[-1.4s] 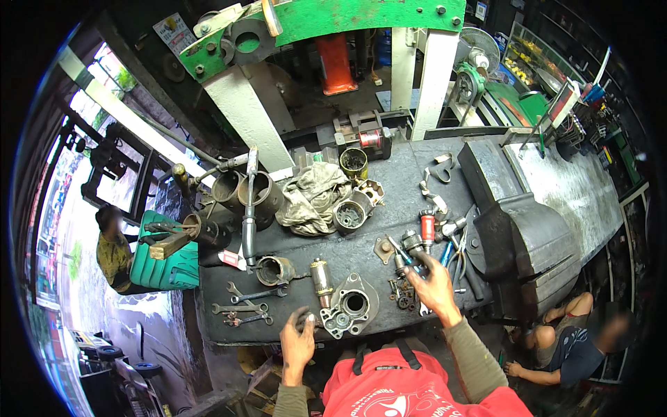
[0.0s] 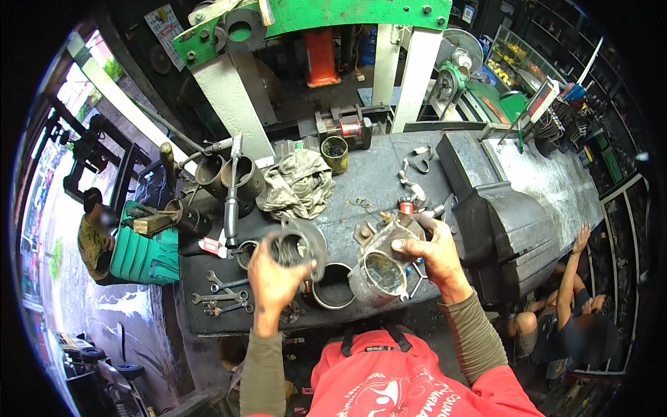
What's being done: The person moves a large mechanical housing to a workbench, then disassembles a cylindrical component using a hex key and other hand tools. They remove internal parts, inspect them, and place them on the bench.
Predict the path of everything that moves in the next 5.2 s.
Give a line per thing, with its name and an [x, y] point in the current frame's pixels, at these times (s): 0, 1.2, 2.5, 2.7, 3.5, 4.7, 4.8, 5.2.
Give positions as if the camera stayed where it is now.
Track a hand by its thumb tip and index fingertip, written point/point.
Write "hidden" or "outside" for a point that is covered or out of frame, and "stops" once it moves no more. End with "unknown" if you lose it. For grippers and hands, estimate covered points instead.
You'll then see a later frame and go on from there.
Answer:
cylindrical metal motor housing with brass-lined end: [388, 261] [336, 285] [345, 274] stops
silver flanged aluminium end housing: [297, 248] [324, 233] stops
thin dark metal hand tool: hidden hidden [454, 254] [389, 268] [369, 277] [368, 281] [373, 273] [373, 271]
left hand: [309, 263]/[280, 236] [345, 307]/[311, 275] [365, 289]/[322, 266] [367, 290]/[322, 263] [368, 286]/[329, 257] stops
right hand: [396, 245]/[396, 224] [336, 293]/[350, 255] [473, 257]/[473, 244] [380, 281]/[378, 270] [353, 271]/[360, 271] [349, 273]/[356, 275] [353, 267]/[360, 270] [353, 268]/[359, 269]

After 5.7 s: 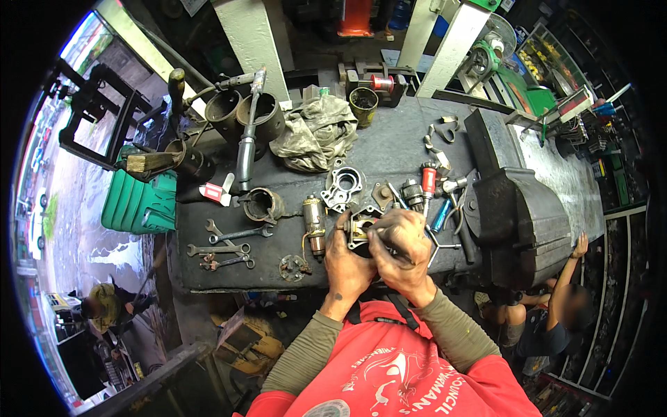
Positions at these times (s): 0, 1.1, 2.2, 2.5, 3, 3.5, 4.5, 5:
thin dark metal hand tool: [394, 250] [397, 247] [405, 237] [401, 235] [403, 228] stops
right hand: [374, 235]/[383, 240] [377, 232]/[388, 237] [383, 225]/[391, 227] [380, 238]/[387, 231] [382, 238]/[383, 227] stops

